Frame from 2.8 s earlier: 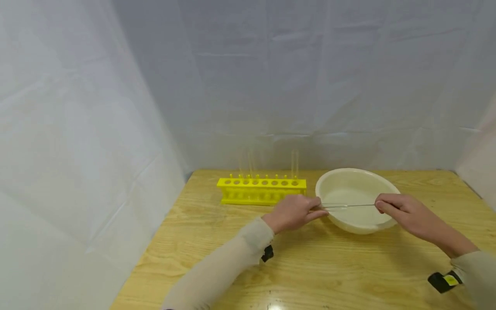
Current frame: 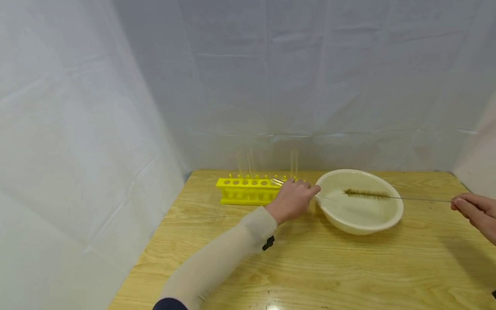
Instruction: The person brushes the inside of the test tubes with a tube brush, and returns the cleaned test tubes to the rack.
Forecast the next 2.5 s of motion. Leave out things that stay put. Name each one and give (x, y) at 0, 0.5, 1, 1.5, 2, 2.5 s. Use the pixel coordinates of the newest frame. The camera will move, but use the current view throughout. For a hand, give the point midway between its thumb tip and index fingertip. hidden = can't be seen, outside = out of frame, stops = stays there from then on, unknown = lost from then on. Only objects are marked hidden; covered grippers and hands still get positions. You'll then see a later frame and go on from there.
clear glass test tube: (301, 190) (304, 186) (306, 182) (311, 180) (313, 179) (302, 182)
left hand: (305, 190) (306, 187) (312, 183) (314, 184) (314, 185) (308, 183)

